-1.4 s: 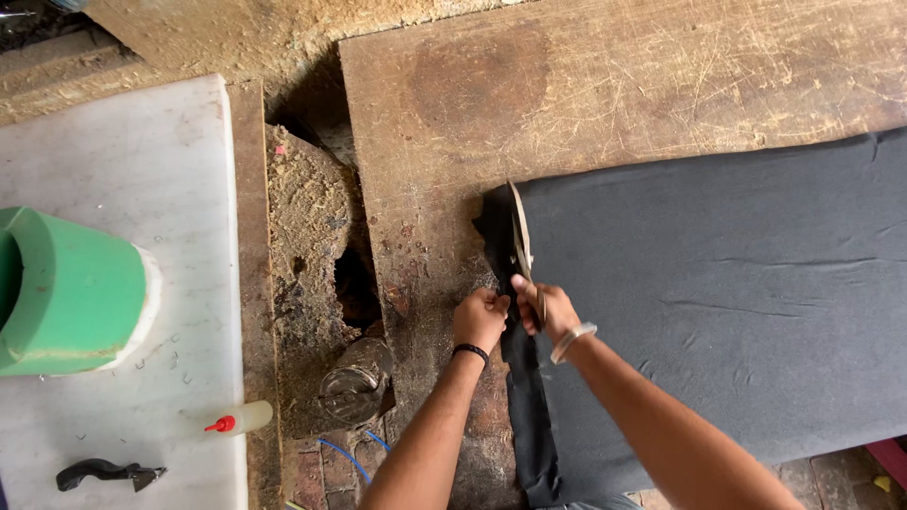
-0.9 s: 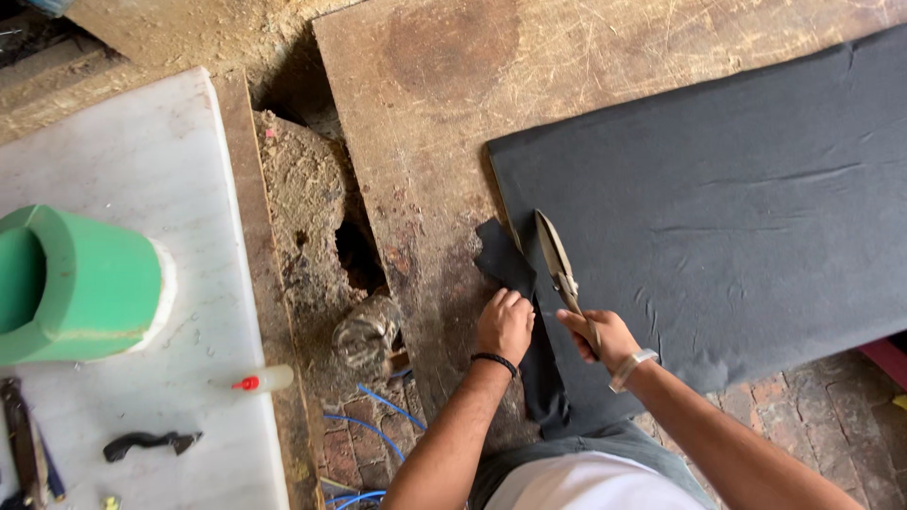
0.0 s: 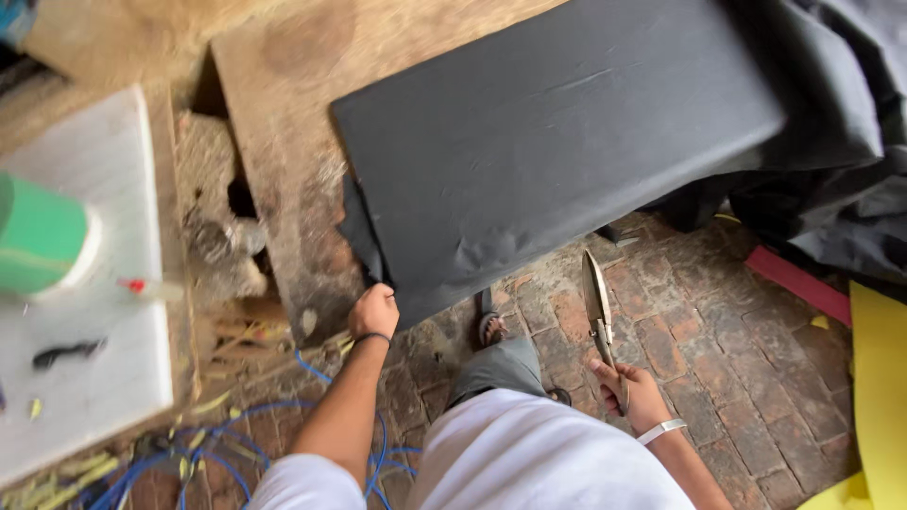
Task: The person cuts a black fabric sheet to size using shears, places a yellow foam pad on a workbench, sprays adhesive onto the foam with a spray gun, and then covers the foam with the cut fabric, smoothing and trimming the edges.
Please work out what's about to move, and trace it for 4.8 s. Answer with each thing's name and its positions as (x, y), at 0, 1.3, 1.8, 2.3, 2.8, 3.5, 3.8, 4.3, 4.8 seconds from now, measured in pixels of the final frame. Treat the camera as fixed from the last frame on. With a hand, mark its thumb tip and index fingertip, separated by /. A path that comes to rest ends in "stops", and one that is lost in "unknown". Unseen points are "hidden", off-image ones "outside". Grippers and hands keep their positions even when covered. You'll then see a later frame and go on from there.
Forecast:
large metal shears: (599, 329) (813, 194) (783, 221) (779, 220) (793, 214) (713, 112) (699, 83) (674, 39) (681, 44)
large black fabric sheet: (829, 127) (829, 127) (859, 149) (865, 140) (870, 139) (879, 118) (858, 120) (848, 65) (848, 65)
left hand: (384, 298)/(381, 292) (751, 153)/(771, 135) (759, 154)/(758, 134) (764, 157)/(760, 135) (778, 150)/(761, 136) (789, 128)/(793, 129) (798, 143)/(799, 147) (829, 80)/(832, 81) (661, 108)/(648, 74)
right hand: (587, 361)/(593, 380) (795, 216)/(791, 243) (799, 241)/(801, 277) (782, 245)/(796, 276) (791, 237)/(809, 264) (729, 159)/(738, 170) (689, 108)/(708, 124) (658, 61)/(684, 76) (671, 64)/(693, 83)

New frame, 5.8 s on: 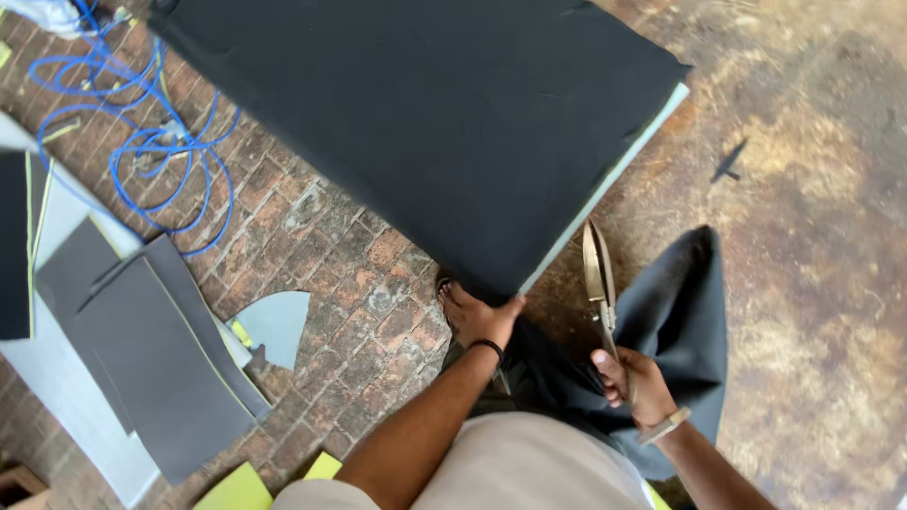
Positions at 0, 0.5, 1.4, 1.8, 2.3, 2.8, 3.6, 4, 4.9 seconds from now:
large metal shears: (602, 305) (613, 310) (574, 340) (573, 336) (511, 276) (412, 179) (392, 164) (383, 168) (309, 109)
black fabric-covered foam panel: (453, 99) (518, 86) stops
large black fabric sheet: (659, 347) (636, 363) (691, 336) (597, 316) stops
wide black fabric strip: hidden hidden hidden hidden (462, 265) (429, 243) (256, 62) (275, 84) (214, 55)
left hand: (523, 297)/(472, 283) (519, 319)/(505, 326) (487, 297)/(486, 294) (487, 291)/(486, 289) (505, 296)/(505, 297) (503, 321)/(501, 323) (357, 149)/(330, 137) (352, 154)/(354, 158) (303, 152)/(302, 154)
right hand: (600, 347)/(607, 373) (638, 351)/(656, 336) (594, 382)/(619, 385) (589, 377)/(603, 380) (521, 305)/(544, 320) (411, 201)/(439, 216) (395, 182)/(412, 198) (387, 186)/(404, 201) (309, 125)/(328, 141)

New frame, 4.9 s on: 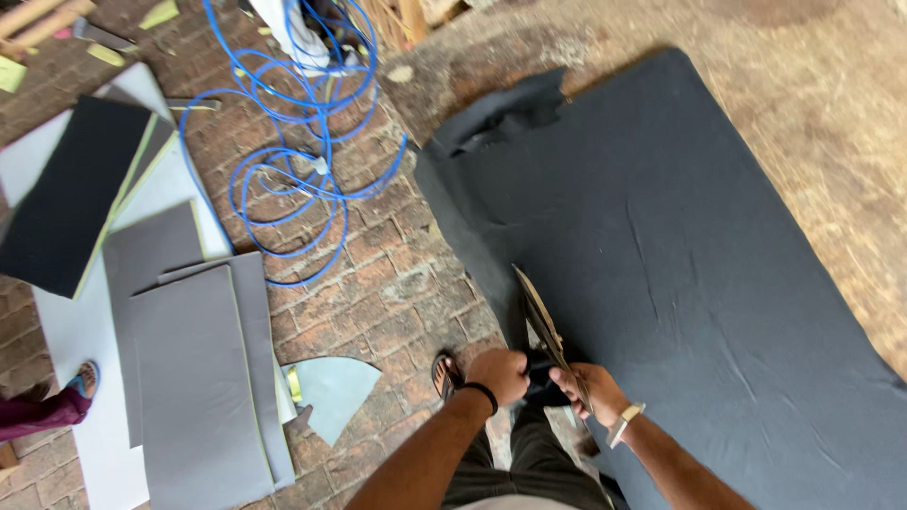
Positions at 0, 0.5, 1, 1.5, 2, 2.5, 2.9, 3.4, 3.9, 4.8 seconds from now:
large metal shears: (551, 340) (482, 219) (505, 316) (543, 340) (650, 451) (707, 487) outside outside (635, 487) (646, 488)
black fabric-covered foam panel: (680, 290) (680, 290) (680, 290) (680, 290) (680, 290) (630, 290) (657, 273) (594, 189) (586, 175) (573, 165)
wide black fabric strip: (468, 241) (464, 236) (311, 370) hidden hidden hidden hidden hidden hidden hidden
left hand: (523, 378)/(517, 377) (470, 403)/(469, 401) (250, 396)/(257, 396) (411, 263)/(411, 246) (487, 270)/(462, 240) (564, 333)/(549, 326) (650, 344)/(635, 331) (624, 208)/(621, 177) (495, 282)/(524, 288) (584, 233)/(591, 247)
right hand: (553, 367)/(561, 385) (473, 233)/(487, 259) (513, 348)/(524, 372) (533, 370)/(538, 399) (627, 474)/(618, 498) (678, 506)/outside outside outside (598, 507)/outside (602, 502)/outside

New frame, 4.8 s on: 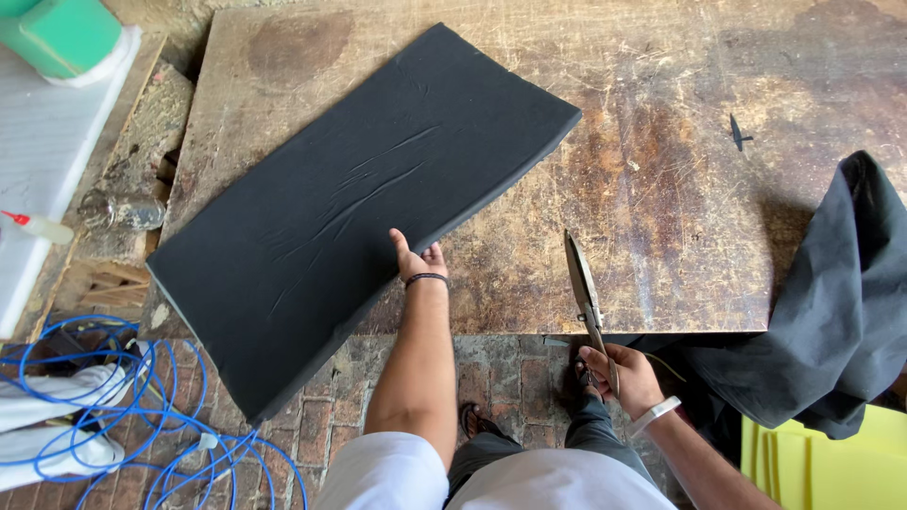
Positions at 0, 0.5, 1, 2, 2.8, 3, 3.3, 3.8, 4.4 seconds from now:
large metal shears: (590, 312) (569, 314) (589, 345) (640, 383) (477, 374) (470, 377) (471, 372) (448, 356) (333, 365)
black fabric-covered foam panel: (361, 205) (409, 243) (392, 258) (424, 260) stops
thin black fabric strip: hidden hidden hidden (542, 393) (525, 398) (461, 392) (408, 390) (372, 379) (341, 381)
left hand: (400, 232)/(416, 235) (402, 318)/(392, 322) (391, 353)/(382, 356) (594, 393)/(597, 402) (629, 439)/(601, 442) (487, 427)/(466, 428) (392, 382)/(395, 390) (396, 374)/(400, 382) (408, 393)/(411, 407)
right hand: (583, 351)/(588, 370) (567, 356)/(577, 373) (604, 384)/(621, 388) (684, 401)/(698, 401) (497, 389)/(519, 384) (499, 388)/(524, 379) (497, 380)/(521, 377) (480, 360)/(498, 357) (352, 376)/(383, 366)

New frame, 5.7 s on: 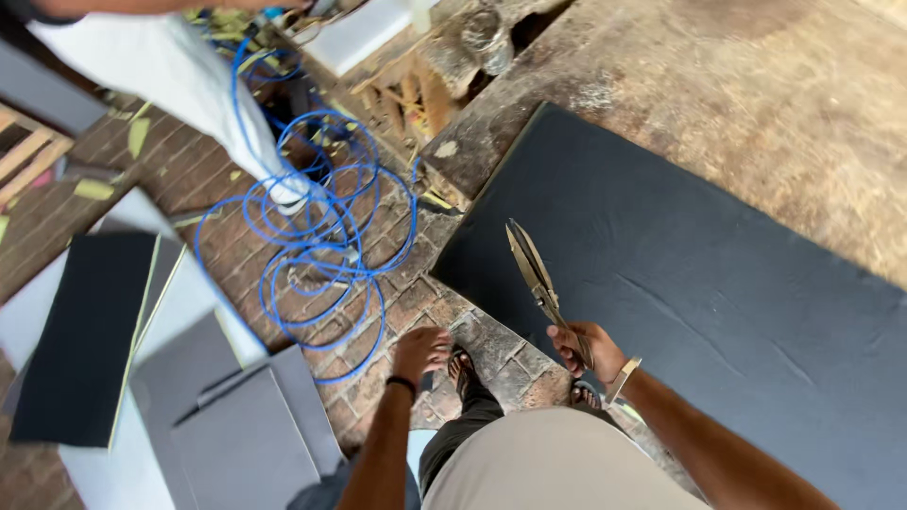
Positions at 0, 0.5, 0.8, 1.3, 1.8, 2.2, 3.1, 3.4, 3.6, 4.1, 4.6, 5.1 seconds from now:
large metal shears: (546, 297) (528, 298) (532, 273) (511, 247) (520, 194) (544, 194) (579, 125) stops
black fabric-covered foam panel: (687, 312) (687, 312) (687, 312) (687, 312) (687, 312) (687, 312) (716, 384) (684, 426) outside outside outside (72, 439)
left hand: (441, 331)/(446, 335) (517, 293)/(514, 296) (531, 263)/(523, 261) (535, 249)/(536, 248) (531, 182)/(528, 178) (499, 165)/(514, 157) (507, 261)/(504, 266) (508, 271)/(518, 273) (508, 349)/(524, 351) outside outside (330, 506)/(334, 502)
right hand: (551, 328)/(564, 347) (511, 331)/(530, 335) (515, 296)/(534, 310) (523, 280)/(551, 277) (492, 204)/(517, 217) (505, 184)/(502, 192) (608, 394)/(599, 400) (566, 446)/(576, 455) outside outside outside (129, 426)/(140, 425)

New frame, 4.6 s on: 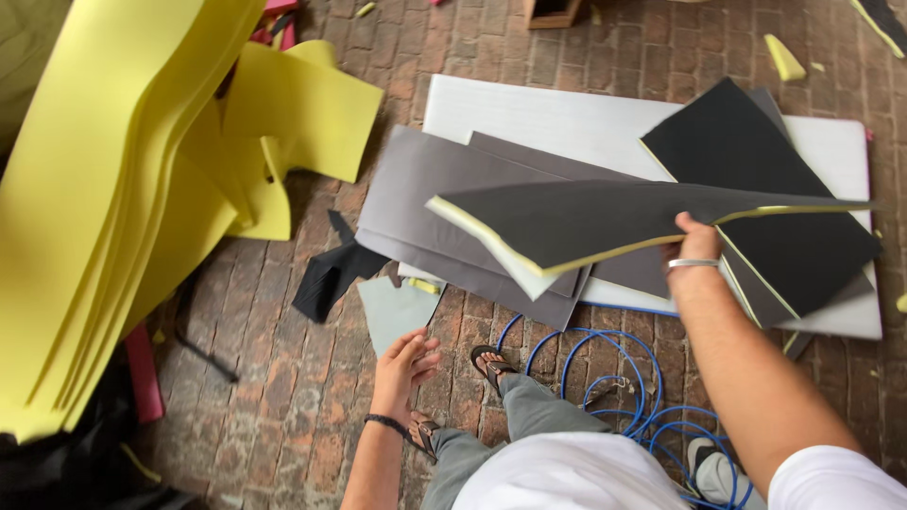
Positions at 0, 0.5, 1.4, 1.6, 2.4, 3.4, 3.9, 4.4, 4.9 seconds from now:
black fabric-covered foam panel: (624, 215) (736, 270) (613, 149) (613, 149) hidden hidden hidden hidden hidden
yellow foam panel with grey fabric face: (425, 191) (425, 191) (469, 232) (479, 213) (358, 216) (33, 492) outside outside outside
left hand: (416, 340)/(423, 332) (438, 424)/(442, 417) (425, 318)/(425, 313) (406, 320)/(406, 315) (294, 252)/(231, 247) outside outside outside outside
right hand: (679, 215)/(687, 209) (695, 302)/(687, 303) (488, 313)/(491, 325) (501, 280)/(494, 287) (369, 188)/(371, 205) outside outside outside outside

